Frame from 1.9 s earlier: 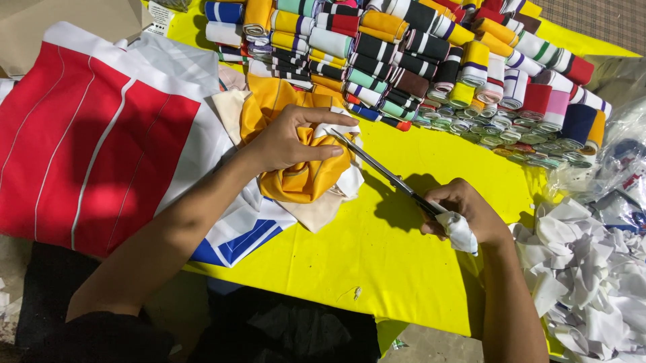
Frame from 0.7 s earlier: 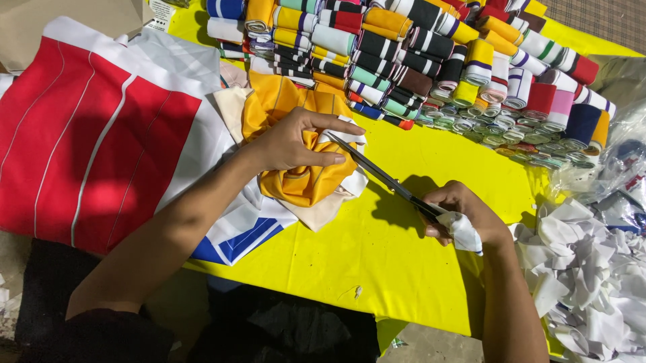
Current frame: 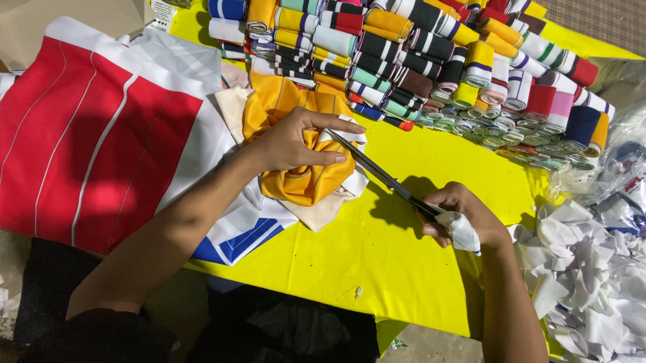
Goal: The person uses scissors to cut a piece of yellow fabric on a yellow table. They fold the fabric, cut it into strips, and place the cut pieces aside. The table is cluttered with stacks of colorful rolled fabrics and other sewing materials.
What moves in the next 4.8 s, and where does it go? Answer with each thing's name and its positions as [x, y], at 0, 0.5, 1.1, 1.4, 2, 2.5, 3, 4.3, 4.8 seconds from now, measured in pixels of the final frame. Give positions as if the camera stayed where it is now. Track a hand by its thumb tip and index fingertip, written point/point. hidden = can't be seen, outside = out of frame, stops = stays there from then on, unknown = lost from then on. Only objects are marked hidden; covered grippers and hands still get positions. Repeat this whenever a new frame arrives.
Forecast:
large black tailor scissors: [397, 187] [398, 187] [396, 187] [396, 187] [397, 188] [407, 184] [416, 190] [424, 137] [418, 141]
yellow pinstriped fabric: [296, 159] [296, 159] [296, 160] [296, 160] [296, 160] [295, 152] [298, 147] [306, 141] [306, 139]
left hand: [342, 162]/[362, 129] [343, 162]/[362, 127] [342, 164]/[362, 127] [342, 163]/[362, 127] [341, 163]/[362, 124] [336, 146]/[354, 100] [331, 128]/[322, 105] [371, 180]/[379, 164] [374, 183]/[376, 173]
right hand: [418, 230]/[429, 236] [416, 228]/[433, 237] [415, 230]/[433, 236] [413, 230]/[432, 236] [415, 230]/[435, 237] [426, 226]/[439, 234] [437, 235]/[446, 237] [385, 184]/[397, 174] [382, 185]/[395, 178]

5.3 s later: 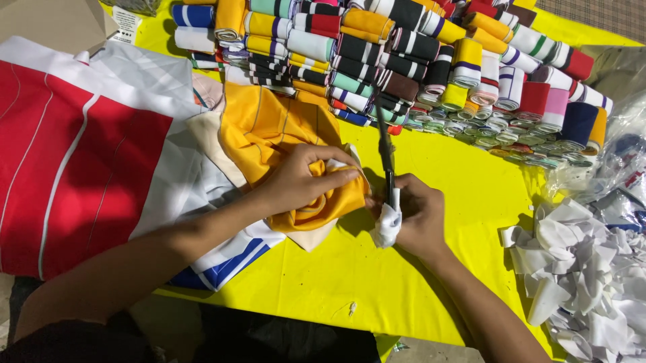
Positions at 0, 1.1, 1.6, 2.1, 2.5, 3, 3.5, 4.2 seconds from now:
large black tailor scissors: [387, 153] [383, 179] stops
yellow pinstriped fabric: [288, 149] [274, 147] [270, 149] stops
left hand: [353, 173]/[360, 165] [328, 157]/[334, 148] [325, 156]/[332, 143] [323, 153]/[330, 141] [322, 152]/[328, 140] [322, 155]/[329, 141] [325, 154]/[332, 144] [325, 158]/[331, 149]
right hand: [370, 206]/[382, 196] [399, 233]/[411, 213] [400, 235]/[407, 213] [402, 235]/[410, 213] stops

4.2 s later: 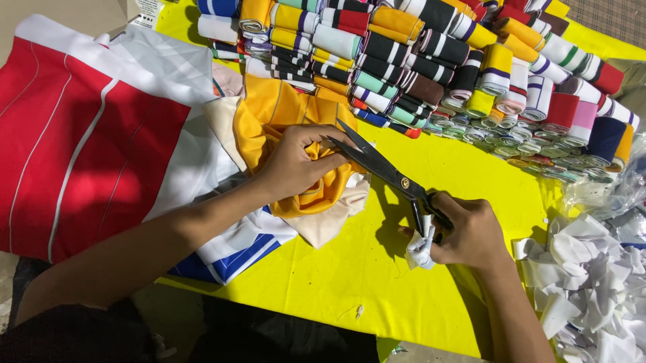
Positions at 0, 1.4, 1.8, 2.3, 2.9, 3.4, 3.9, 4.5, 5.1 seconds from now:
large black tailor scissors: [404, 183] [403, 182] [402, 182] [402, 182] [410, 177] [394, 172] [397, 167] [416, 165] [431, 165]
yellow pinstriped fabric: [291, 144] [290, 145] [291, 143] [291, 143] [292, 142] [305, 149] [306, 154] [316, 158] [320, 162]
left hand: [346, 155]/[353, 147] [346, 157]/[354, 150] [347, 155]/[353, 147] [350, 155]/[354, 151] [353, 152]/[357, 145] [372, 208]/[379, 190] [367, 193]/[377, 167] [342, 226]/[343, 210] [369, 241]/[367, 228]
right hand: [418, 235]/[429, 219] [417, 234]/[431, 221] [423, 235]/[434, 221] [422, 235]/[436, 221] [417, 237]/[432, 215] [378, 229]/[387, 216] [392, 221]/[393, 211] [388, 225]/[392, 213] [410, 201]/[404, 209]

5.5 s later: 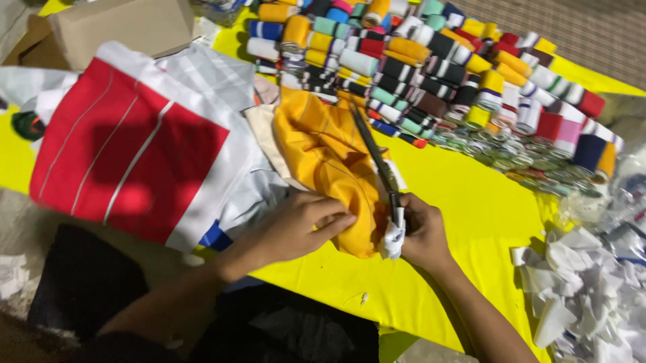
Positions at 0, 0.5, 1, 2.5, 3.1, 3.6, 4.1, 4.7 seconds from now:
large black tailor scissors: [388, 176] [301, 145] [280, 124] [386, 166] [388, 166] [336, 167] [326, 165] [309, 161]
yellow pinstriped fabric: [331, 166] [250, 144] [221, 131] [322, 173] [303, 172] [279, 164] stops
red fabric with white stripes: [136, 151] [136, 151] [128, 148] [151, 151] [145, 152] [150, 142] stops
blue fabric roll with white stripe: [265, 29] [265, 29] [265, 29] [265, 29] [265, 29] [265, 29] [251, 45] [229, 40]
left hand: [351, 217]/[344, 226] [189, 198]/[127, 152] [88, 116]/[85, 95] [235, 98]/[232, 100] [240, 102]/[220, 104] [263, 77]/[254, 80] [272, 79]/[251, 41] [319, 242]/[323, 222]
right hand: [385, 221]/[392, 217] [290, 197]/[309, 189] [269, 176]/[285, 180] [369, 209]/[375, 214] [364, 219]/[371, 210] [357, 202]/[352, 176] [348, 216]/[363, 197] [330, 239]/[329, 190]

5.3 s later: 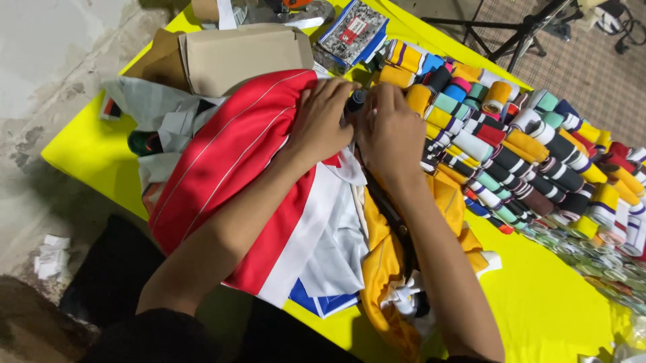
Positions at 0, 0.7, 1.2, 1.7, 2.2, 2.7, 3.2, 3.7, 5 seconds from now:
blue fabric roll with white stripe: [355, 100] [363, 88] [366, 89] [375, 84] [379, 95] [381, 96] [408, 72] [403, 72] hidden
left hand: [346, 126]/[359, 88] [356, 100]/[355, 89] [370, 97]/[372, 80] [370, 92]/[373, 73] [380, 103]/[380, 84] [376, 106]/[385, 82] [377, 77]/[385, 60] [390, 71]/[390, 60] [361, 116]/[364, 103]
right hand: [361, 108]/[370, 100] [367, 121]/[375, 98] [374, 112]/[382, 114] [364, 121]/[375, 129] [388, 105]/[395, 88] [391, 101]/[389, 100] [415, 77]/[423, 64] [406, 85]/[405, 65] [378, 118]/[384, 99]

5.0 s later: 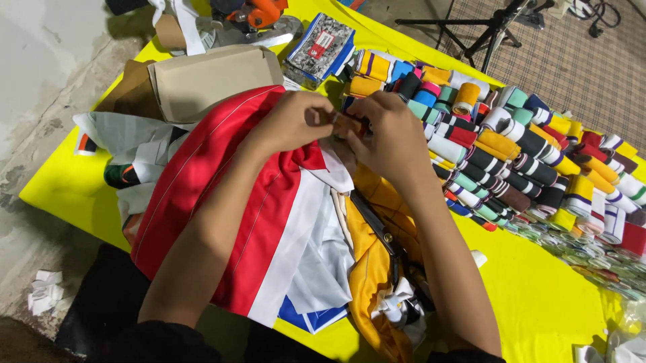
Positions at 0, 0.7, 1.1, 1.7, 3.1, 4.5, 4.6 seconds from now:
large black tailor scissors: [387, 237] [387, 237] [387, 237] [387, 237] [390, 270] [529, 336] [552, 339]
yellow pinstriped fabric: [376, 252] [376, 252] [376, 252] [376, 252] [386, 282] [439, 311] [438, 306]
left hand: [333, 133]/[335, 120] [339, 121]/[349, 104] [340, 129]/[337, 114] [337, 130]/[345, 108] [415, 232]/[416, 223] [412, 312]/[407, 317] [398, 292]/[390, 296]
right hand: [349, 135]/[353, 116] [366, 125]/[363, 114] [360, 109]/[369, 106] [356, 108]/[360, 108] [367, 249]/[380, 227] [482, 325]/[481, 293] [498, 320]/[490, 285]

